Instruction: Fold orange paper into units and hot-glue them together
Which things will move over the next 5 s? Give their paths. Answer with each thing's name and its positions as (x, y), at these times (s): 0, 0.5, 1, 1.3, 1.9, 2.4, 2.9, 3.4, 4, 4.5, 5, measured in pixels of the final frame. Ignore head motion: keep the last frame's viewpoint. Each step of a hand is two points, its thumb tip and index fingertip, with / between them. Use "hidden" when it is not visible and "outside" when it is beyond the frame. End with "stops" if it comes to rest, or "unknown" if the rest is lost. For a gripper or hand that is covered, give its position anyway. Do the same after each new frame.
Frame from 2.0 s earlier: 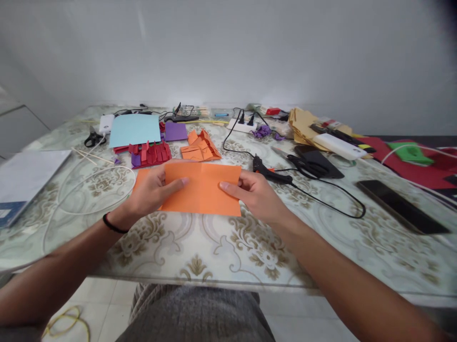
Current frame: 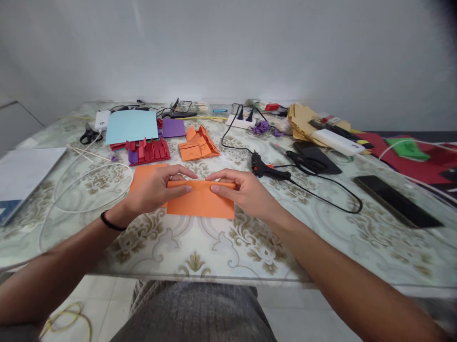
orange paper sheet: (201, 199) (198, 205) (202, 209) (201, 213) (194, 200) (195, 212) (196, 221) (195, 214) (195, 216) (194, 216) (195, 223)
right hand: (210, 188)/(204, 182) (199, 203)/(206, 207) (199, 199)/(210, 208) (197, 196)/(203, 204) (203, 195)/(209, 202) (203, 206)/(210, 208) (201, 212)/(206, 212) (206, 199)/(202, 196) (206, 201)/(201, 198) (205, 202)/(201, 199) (198, 208)/(199, 209)

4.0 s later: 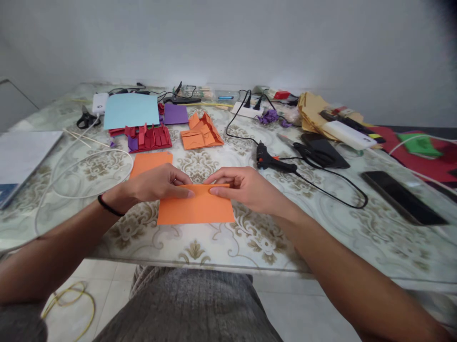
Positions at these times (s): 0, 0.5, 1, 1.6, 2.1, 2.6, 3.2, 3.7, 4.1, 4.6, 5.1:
orange paper sheet: (196, 205) (195, 205) (196, 213) (193, 208) (193, 207) (200, 213) (205, 206) (208, 200) (207, 195) (204, 195) (201, 196)
left hand: (194, 199)/(189, 201) (195, 197)/(189, 200) (197, 204)/(184, 206) (194, 202)/(178, 203) (194, 200)/(178, 201) (201, 198)/(187, 207) (197, 189)/(182, 200) (193, 182)/(189, 192) (193, 182)/(181, 191) (192, 182)/(183, 189) (198, 183)/(191, 188)
right hand: (209, 190)/(204, 187) (207, 192)/(203, 189) (199, 197)/(200, 198) (207, 193)/(211, 197) (209, 191)/(211, 194) (202, 195)/(204, 201) (208, 189)/(212, 194) (211, 184)/(215, 189) (213, 180)/(217, 186) (211, 183)/(216, 188) (207, 185)/(215, 190)

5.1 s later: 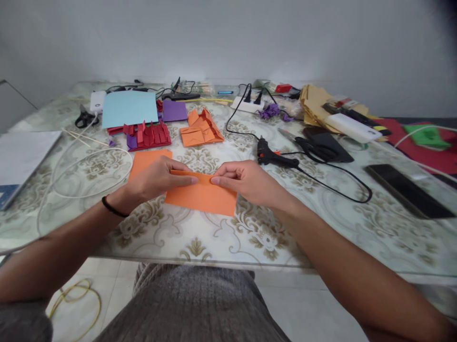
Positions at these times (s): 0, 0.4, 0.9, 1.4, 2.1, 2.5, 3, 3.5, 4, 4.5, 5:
orange paper sheet: (201, 193) (201, 199) (200, 208) (194, 195) (201, 203) (206, 196) (208, 188) (204, 186) (204, 188) (208, 209) (206, 211)
left hand: (198, 181)/(191, 185) (199, 187)/(193, 190) (201, 188)/(199, 192) (194, 177)/(191, 180) (197, 184)/(192, 190) (192, 179)/(186, 183) (193, 171)/(182, 181) (191, 169)/(164, 177) (189, 170)/(163, 175) (197, 188)/(177, 191) (201, 184)/(175, 183)
right hand: (207, 182)/(215, 187) (204, 184)/(209, 190) (202, 191)/(208, 197) (212, 183)/(218, 186) (204, 185)/(206, 192) (211, 178)/(214, 186) (216, 171)/(218, 180) (213, 177)/(221, 183) (213, 178)/(222, 186) (203, 187)/(208, 195) (203, 184)/(209, 189)

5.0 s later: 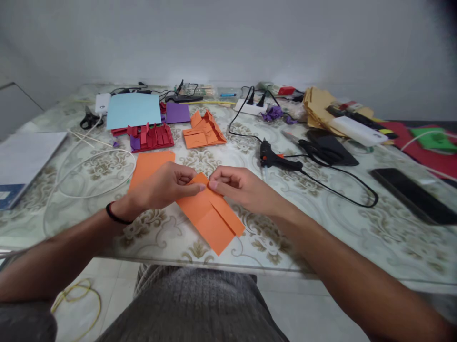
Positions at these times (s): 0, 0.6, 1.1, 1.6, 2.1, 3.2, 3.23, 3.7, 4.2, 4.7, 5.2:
orange paper sheet: (209, 213) (209, 219) (209, 226) (207, 208) (210, 220) (203, 196) (203, 195) (196, 180) (189, 165) (203, 198) (198, 196)
left hand: (204, 185)/(178, 184) (204, 194)/(181, 190) (205, 198)/(183, 195) (201, 182)/(177, 184) (205, 192)/(185, 195) (197, 172)/(174, 180) (197, 171)/(176, 180) (185, 156)/(181, 164) (175, 145)/(167, 153) (203, 184)/(201, 184) (200, 181)/(195, 185)
right hand: (206, 186)/(212, 191) (204, 189)/(213, 192) (204, 187)/(212, 193) (203, 189)/(215, 194) (205, 186)/(209, 185) (211, 183)/(217, 183) (211, 183)/(217, 182) (217, 181)/(222, 180) (224, 168)/(228, 165) (208, 186)/(213, 188) (217, 182)/(220, 186)

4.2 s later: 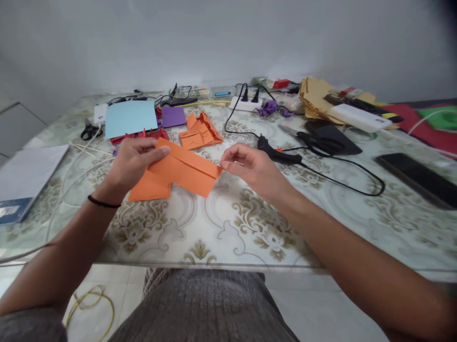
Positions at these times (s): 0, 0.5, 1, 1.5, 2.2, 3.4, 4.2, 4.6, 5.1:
orange paper sheet: (184, 168) (201, 199) (196, 198) (205, 165) (206, 195) (211, 225) (209, 226) stops
left hand: (169, 149)/(162, 158) (200, 186)/(198, 185) (196, 182)/(193, 187) (191, 170)/(186, 166) (196, 200)/(207, 178) (195, 222)/(209, 214) (194, 226)/(208, 224) (191, 235)/(209, 224) (201, 258)/(211, 229)
right hand: (219, 168)/(223, 165) (205, 187)/(210, 189) (213, 182)/(218, 186) (198, 184)/(199, 184) (215, 195)/(212, 190) (225, 228)/(214, 212) (232, 235)/(220, 226) (232, 234)/(218, 228) (230, 239)/(209, 231)

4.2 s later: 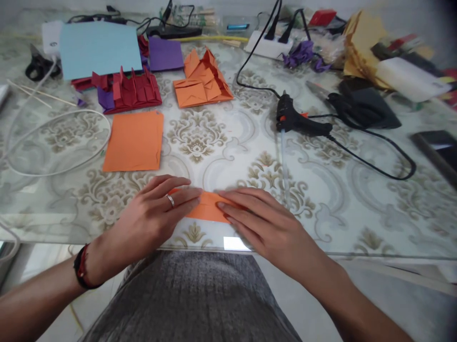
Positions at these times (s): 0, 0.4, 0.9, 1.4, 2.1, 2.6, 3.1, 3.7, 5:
left hand: (185, 206)/(203, 204) (181, 217)/(204, 203) (192, 241)/(206, 209) (207, 251)/(205, 207) (206, 250)/(208, 210) (213, 248)/(209, 205) (212, 252)/(215, 206) (209, 253)/(213, 206) (207, 256)/(211, 208)
right hand: (232, 218)/(219, 206) (233, 216)/(215, 209) (230, 222)/(204, 212) (232, 225)/(207, 213) (239, 220)/(216, 208) (246, 220)/(228, 208) (257, 222)/(238, 210) (240, 224)/(220, 208) (275, 220)/(240, 214)

